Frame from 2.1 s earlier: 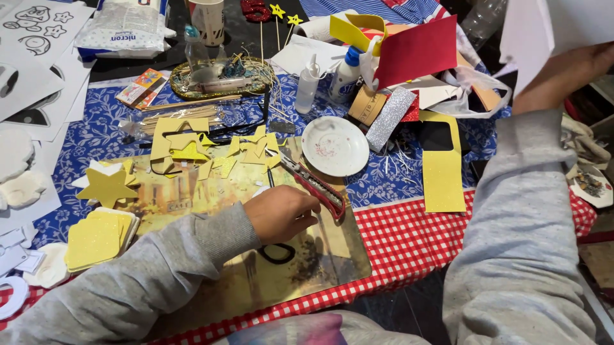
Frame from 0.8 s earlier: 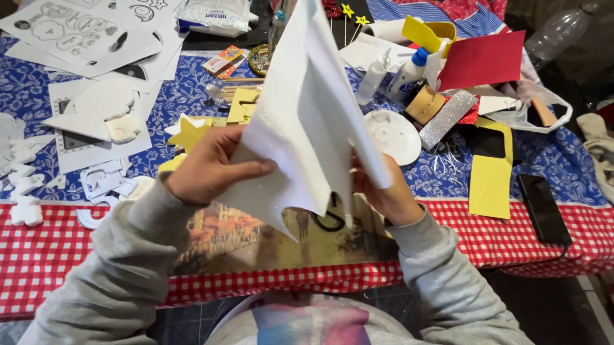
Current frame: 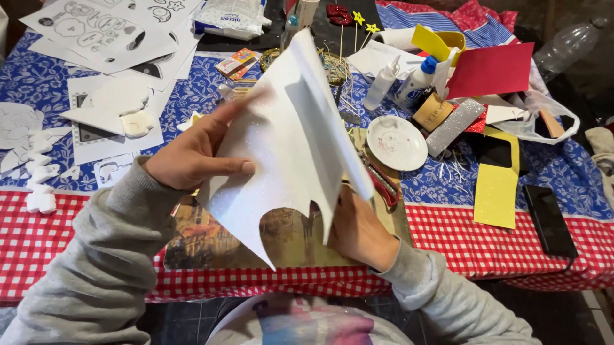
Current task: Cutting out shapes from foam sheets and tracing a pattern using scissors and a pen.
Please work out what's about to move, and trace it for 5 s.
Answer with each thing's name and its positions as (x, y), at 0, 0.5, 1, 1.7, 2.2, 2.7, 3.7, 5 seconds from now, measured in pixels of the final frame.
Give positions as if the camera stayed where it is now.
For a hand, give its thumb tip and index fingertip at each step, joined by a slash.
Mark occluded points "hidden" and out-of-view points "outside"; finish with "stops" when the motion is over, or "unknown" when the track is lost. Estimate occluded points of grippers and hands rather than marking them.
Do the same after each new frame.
large white glitter foam sheet: (283, 149) (284, 109) (292, 107) (304, 122) (309, 121) (307, 120) (304, 128) (325, 120)
black-handled scissors: (339, 191) (345, 195) (377, 223) (377, 204) (364, 195) (365, 193) (364, 193) (352, 200)
left hand: (250, 169)/(264, 98) (251, 162)/(272, 105) (258, 167)/(283, 107) (272, 180)/(297, 124) (275, 179)/(298, 126) (275, 180)/(298, 130) (282, 190)/(304, 133) (304, 210)/(318, 136)
right hand: (321, 218)/(321, 193) (351, 208)/(347, 181) (398, 239)/(374, 220) (407, 224)/(365, 225) (376, 225)/(360, 215) (378, 225)/(365, 204) (378, 225)/(351, 199) (364, 226)/(345, 207)

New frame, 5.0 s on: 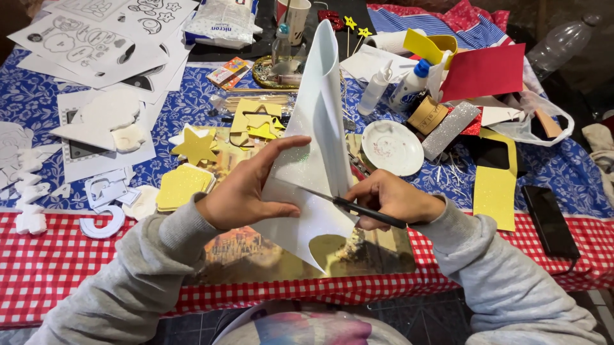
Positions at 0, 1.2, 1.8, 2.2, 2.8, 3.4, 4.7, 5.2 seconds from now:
large white glitter foam sheet: (317, 125) (309, 140) (322, 147) (364, 149) (511, 64) (489, 81) stops
small white foam piece with arch cutout: hidden (303, 225) (331, 228) (282, 205) (266, 174) (277, 179) (288, 242) (281, 238)
black-handled scissors: (347, 205) (382, 182) (376, 177) (441, 131) (560, 91) (452, 160) (383, 247) (383, 247)
left hand: (298, 217)/(310, 141) (294, 220)/(306, 147) (292, 212)/(313, 168) (288, 205)/(284, 136) (247, 161)/(250, 140) (261, 159)/(265, 146) (259, 217)/(270, 219) (272, 227)/(265, 214)
right hand: (361, 230)/(341, 211) (372, 195)/(364, 184) (382, 176)/(362, 174) (413, 133)/(398, 135) (553, 77)/(575, 77) (446, 159)/(438, 148) (338, 208)/(337, 203) (321, 199)/(328, 186)

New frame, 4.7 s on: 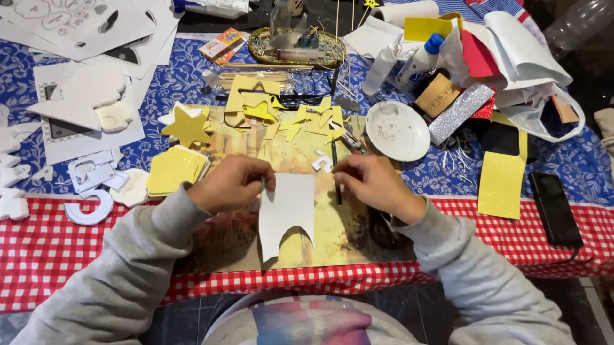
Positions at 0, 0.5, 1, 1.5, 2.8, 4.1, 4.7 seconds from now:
small white foam piece with arch cutout: (287, 211) (280, 207) (278, 207) (278, 207) (281, 194) (279, 188) (276, 191)
small white letter template: (322, 163) (313, 155) (293, 138) (289, 139) (294, 151) (294, 148) (291, 155)
left hand: (257, 185)/(268, 187) (270, 195)/(263, 182) (296, 171)/(289, 151) (280, 157)/(285, 163) (293, 211)/(287, 182) (281, 220)/(291, 179) (274, 224)/(290, 176)
right hand: (339, 178)/(337, 172) (320, 167)/(328, 154) (299, 170)/(308, 149) (304, 154)/(291, 141) (294, 172)/(291, 166) (318, 180)/(304, 178) (319, 168)/(324, 163)

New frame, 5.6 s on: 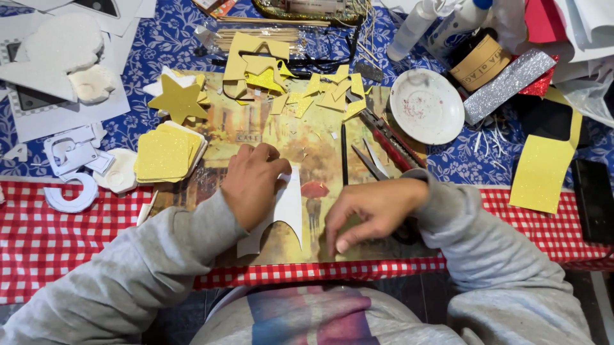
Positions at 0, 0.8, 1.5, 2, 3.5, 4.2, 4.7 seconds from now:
small white foam piece with arch cutout: (284, 206) (263, 194) (240, 125) (266, 208) (282, 181) (278, 183) (274, 183)
small white letter template: (286, 176) (266, 163) (273, 169) (278, 174) (301, 166) (299, 168) (295, 169)
black pencil: (343, 155) (343, 155) (343, 155) (343, 155) (345, 126) (360, 136) (324, 129)
left hand: (280, 182)/(285, 176) (268, 171)/(254, 160) (232, 97)/(222, 86) (270, 183)/(260, 167) (316, 210)/(302, 167) (314, 210)/(300, 171) (314, 214)/(294, 183)
right hand: (342, 252)/(334, 254) (319, 232)/(311, 231) (266, 248)/(243, 203) (315, 248)/(300, 195) (351, 145)/(351, 127) (335, 124)/(325, 136) (304, 148)/(301, 147)

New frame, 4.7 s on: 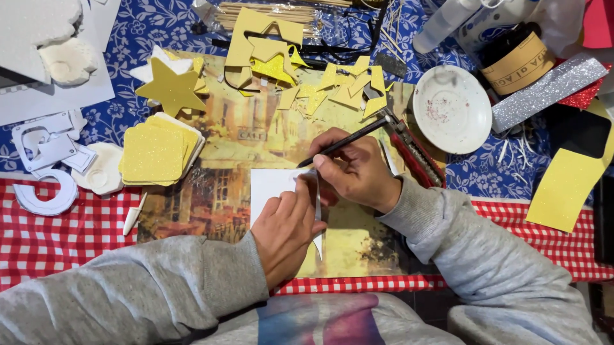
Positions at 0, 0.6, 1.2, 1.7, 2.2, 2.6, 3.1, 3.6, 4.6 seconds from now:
small white foam piece with arch cutout: (280, 192) (281, 196) (281, 196) (280, 197) (280, 197) (280, 197) (281, 197) (281, 197) (291, 220)
black pencil: (343, 143) (372, 126) (360, 149) (354, 151) (349, 152) (349, 153) (349, 152) (349, 152) (369, 162)
left hand: (322, 228)/(302, 192) (322, 228)/(309, 181) (323, 228)/(308, 179) (322, 228)/(307, 180) (321, 228)/(309, 179) (321, 229)/(308, 179) (322, 229)/(308, 181) (321, 229)/(309, 180) (296, 194)/(308, 185)
right hand: (318, 160)/(314, 157) (342, 141)/(337, 137) (336, 164)/(331, 161) (333, 166)/(329, 162) (328, 168)/(324, 164) (327, 169)/(324, 164) (328, 167)/(325, 163) (327, 168)/(325, 164) (337, 175)/(335, 170)

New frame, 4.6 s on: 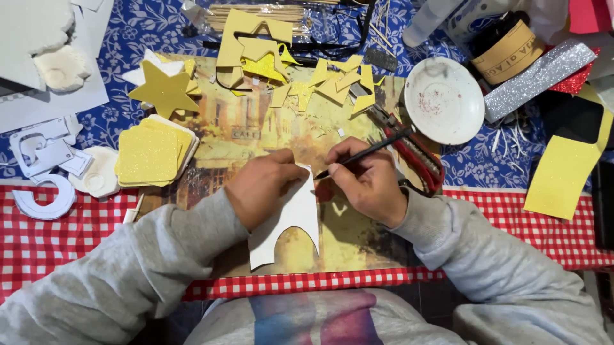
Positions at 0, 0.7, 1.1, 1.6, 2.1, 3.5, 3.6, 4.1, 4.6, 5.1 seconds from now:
black pencil: (365, 153) (358, 153) (356, 153) (355, 155) (350, 160) (354, 156) (353, 157) (348, 159) stops
right hand: (334, 167)/(331, 162) (331, 166)/(326, 164) (329, 166)/(325, 163) (329, 168)/(323, 165) (323, 173)/(317, 171) (326, 168)/(322, 166) (325, 168)/(320, 167) (321, 171)/(315, 169) stops

